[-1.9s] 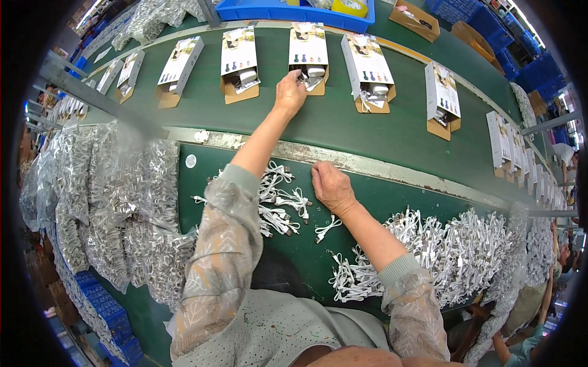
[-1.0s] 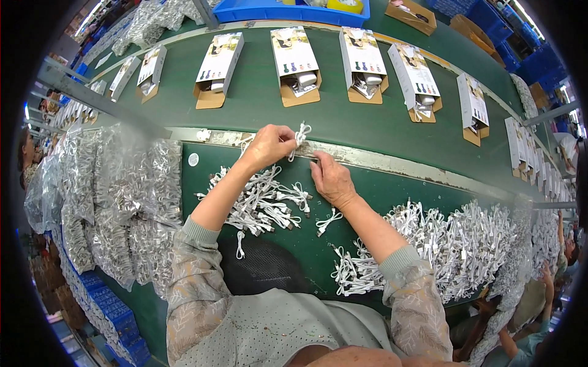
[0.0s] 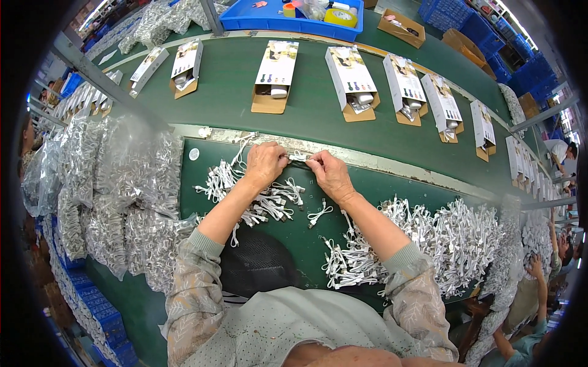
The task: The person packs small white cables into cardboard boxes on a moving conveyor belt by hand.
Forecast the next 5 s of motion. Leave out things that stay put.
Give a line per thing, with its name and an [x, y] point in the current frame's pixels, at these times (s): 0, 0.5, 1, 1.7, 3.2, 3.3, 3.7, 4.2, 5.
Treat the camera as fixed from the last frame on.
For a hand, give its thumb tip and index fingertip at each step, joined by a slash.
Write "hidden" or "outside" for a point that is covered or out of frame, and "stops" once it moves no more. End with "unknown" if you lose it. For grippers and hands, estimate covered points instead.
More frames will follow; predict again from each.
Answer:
small white cable: [296, 158] [293, 105] [325, 105] hidden hidden hidden hidden hidden hidden
small white cable: [304, 159] [389, 114] [407, 122] hidden hidden hidden hidden hidden hidden
small white cable: [319, 215] [319, 215] [319, 215] hidden [238, 76] [241, 77] [271, 76] hidden hidden
small white cable: [244, 140] [244, 140] [244, 140] [244, 140] [244, 140] [244, 140] hidden hidden [272, 101]
left hand: [285, 158]/[282, 158] [291, 114]/[286, 118] [328, 112]/[324, 112] [313, 218]/[309, 210] [240, 80]/[237, 80] [243, 80]/[240, 80] [267, 82]/[270, 78] [258, 123]/[256, 114] [263, 111]/[259, 102]
right hand: [311, 161]/[316, 160] [393, 118]/[394, 123] [404, 119]/[402, 124] [335, 208]/[342, 207] [319, 152]/[325, 155] [318, 152]/[324, 155] stops

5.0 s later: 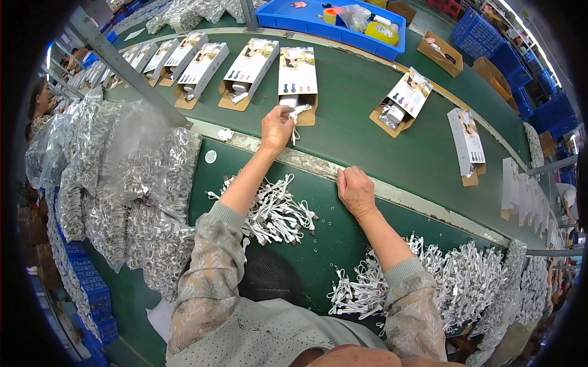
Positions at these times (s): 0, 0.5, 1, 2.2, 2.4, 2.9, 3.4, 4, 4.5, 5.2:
small white cable: [299, 111] [330, 124] [366, 129] hidden hidden hidden hidden hidden hidden hidden
small white cable: [294, 131] [285, 125] [289, 109] hidden hidden hidden hidden hidden hidden hidden
small white cable: hidden hidden hidden [314, 192] [330, 179] [359, 145] hidden hidden hidden hidden
small white cable: hidden hidden hidden [301, 196] [310, 193] [310, 193] [310, 193] [357, 116] hidden hidden
small white cable: hidden hidden hidden [281, 191] [276, 179] [277, 182] [280, 182] [287, 183] [322, 182] [402, 137]
left hand: [287, 119]/[283, 109] [282, 116]/[279, 108] [282, 112]/[276, 107] [276, 196]/[274, 188] [272, 188]/[266, 184] [273, 189]/[269, 186] [276, 187]/[274, 185] [284, 190]/[281, 188] [316, 186]/[315, 182] [312, 111]/[318, 106]
right hand: [336, 173]/[343, 177] [336, 171]/[342, 176] [357, 144]/[367, 131] [318, 205]/[319, 197] [333, 192]/[336, 187] [363, 140]/[359, 142] [343, 183]/[346, 170] [357, 116]/[358, 125] [325, 175]/[323, 173] [403, 137]/[401, 137]

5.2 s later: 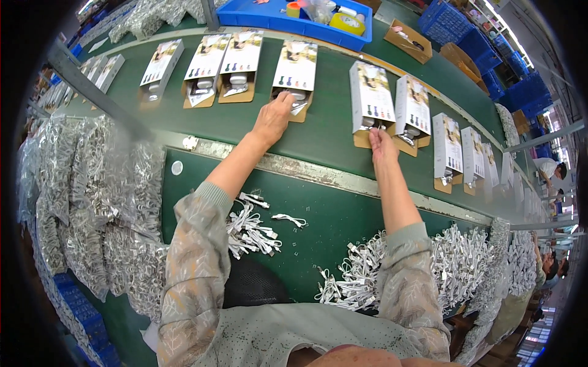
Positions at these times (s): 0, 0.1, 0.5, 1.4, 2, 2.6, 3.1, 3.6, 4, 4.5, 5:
small white cable: [289, 219] [289, 219] [288, 217] [317, 103] hidden hidden hidden hidden hidden hidden hidden
small white cable: hidden hidden hidden [264, 168] [286, 160] [301, 134] [307, 119] [365, 131] hidden hidden hidden
small white cable: hidden hidden hidden [259, 184] [299, 171] [317, 156] [333, 177] [425, 145] [437, 157] hidden hidden
small white cable: hidden hidden hidden hidden hidden hidden hidden hidden hidden [358, 234] [332, 198]
left hand: [286, 107]/[291, 102] [285, 107]/[295, 98] [251, 181]/[253, 174] [255, 178]/[253, 182] [273, 171]/[273, 175] [290, 143]/[287, 145] [300, 132]/[294, 132] [360, 144]/[359, 143] [383, 178]/[389, 160] [332, 256]/[351, 236] [280, 193]/[279, 196]
right hand: [380, 128]/[378, 128] [387, 125]/[382, 129] [299, 228]/[302, 215] [320, 103]/[319, 108] [294, 181]/[295, 186] [328, 167]/[325, 172] [343, 186]/[339, 190] [423, 150]/[422, 151] [432, 164]/[435, 163] [362, 233]/[361, 227] [347, 211]/[345, 209]

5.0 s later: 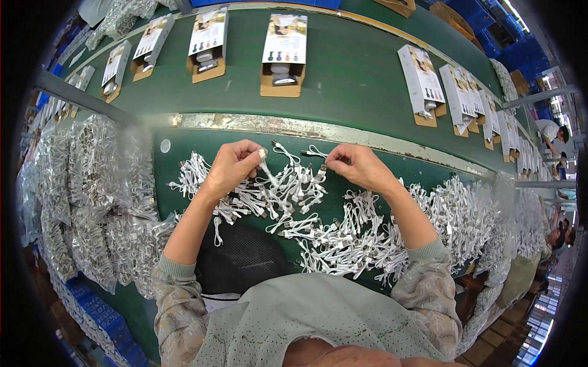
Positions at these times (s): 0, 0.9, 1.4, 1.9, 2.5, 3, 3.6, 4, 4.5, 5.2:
small white cable: [265, 165] [271, 63] hidden hidden hidden hidden hidden hidden hidden hidden
small white cable: [317, 154] [358, 97] [380, 95] hidden hidden hidden hidden hidden hidden hidden
small white cable: hidden hidden hidden hidden [244, 104] [253, 72] hidden hidden hidden hidden
small white cable: [286, 153] [286, 153] [286, 153] [281, 142] [288, 119] [288, 119] [288, 119] [286, 117] [183, 89] hidden
small white cable: hidden hidden hidden hidden [296, 172] [301, 158] [354, 63] hidden hidden hidden
small white cable: hidden hidden hidden hidden hidden [293, 167] [293, 167] [289, 172] [264, 166] [254, 138]
left hand: [262, 154]/[263, 157] [270, 68]/[265, 70] [293, 94]/[298, 85] [265, 149]/[267, 142] [239, 116]/[238, 120] [254, 82]/[252, 89] [275, 115]/[273, 104] [273, 122]/[271, 122] [178, 101]/[177, 102] [245, 148]/[241, 141]
right hand: [334, 166]/[332, 164] [363, 108]/[364, 99] [384, 97]/[385, 97] [308, 181]/[299, 168] [302, 162]/[303, 166] [314, 158]/[315, 153] [352, 61]/[357, 60] [290, 182]/[297, 170] [276, 167]/[278, 166] [269, 140]/[268, 139]

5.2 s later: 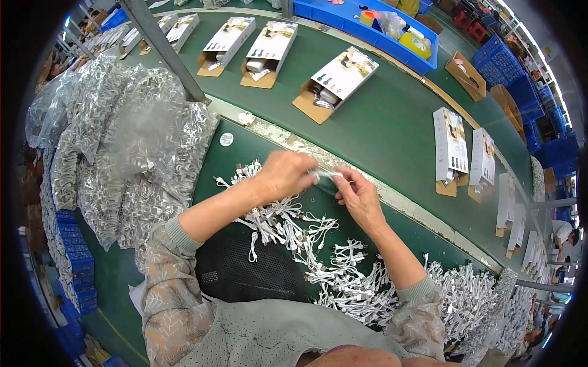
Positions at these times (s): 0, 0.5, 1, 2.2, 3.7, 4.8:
small white cable: [325, 173] [295, 83] hidden hidden hidden hidden
left hand: [312, 179]/[310, 170] [295, 88]/[290, 84] [242, 185]/[249, 174] [258, 171]/[272, 165] [244, 174]/[242, 173] [262, 187]/[256, 181]
right hand: [337, 181]/[335, 179] [354, 187]/[356, 187] [355, 184]/[358, 185] unknown

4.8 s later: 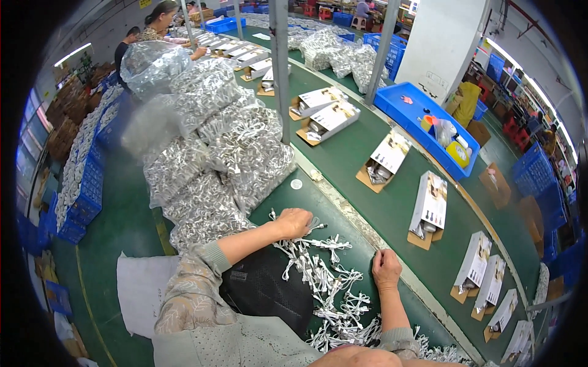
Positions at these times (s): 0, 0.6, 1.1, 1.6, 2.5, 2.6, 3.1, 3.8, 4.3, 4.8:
small white cable: [317, 226] [322, 214] [343, 168] hidden hidden hidden hidden hidden hidden hidden
small white cable: hidden hidden hidden hidden [352, 257] [357, 261] [397, 239] [447, 245] hidden hidden
small white cable: hidden hidden hidden hidden [348, 252] [352, 255] [356, 214] [385, 217] hidden hidden
left hand: [308, 230]/[305, 224] [313, 216]/[312, 211] [337, 173]/[333, 174] [347, 219]/[353, 213] [341, 252]/[343, 247] [342, 256]/[347, 250] [347, 220]/[343, 220] [379, 225]/[374, 226] [390, 223]/[397, 219] [338, 251]/[341, 246]
right hand: [379, 253]/[382, 255] [380, 253]/[382, 255] [379, 253]/[381, 255] [381, 251]/[383, 254] [358, 265]/[358, 256] [359, 268]/[360, 262] [390, 247]/[384, 244] [447, 244]/[437, 245] [368, 281]/[372, 270] [362, 282]/[362, 282]

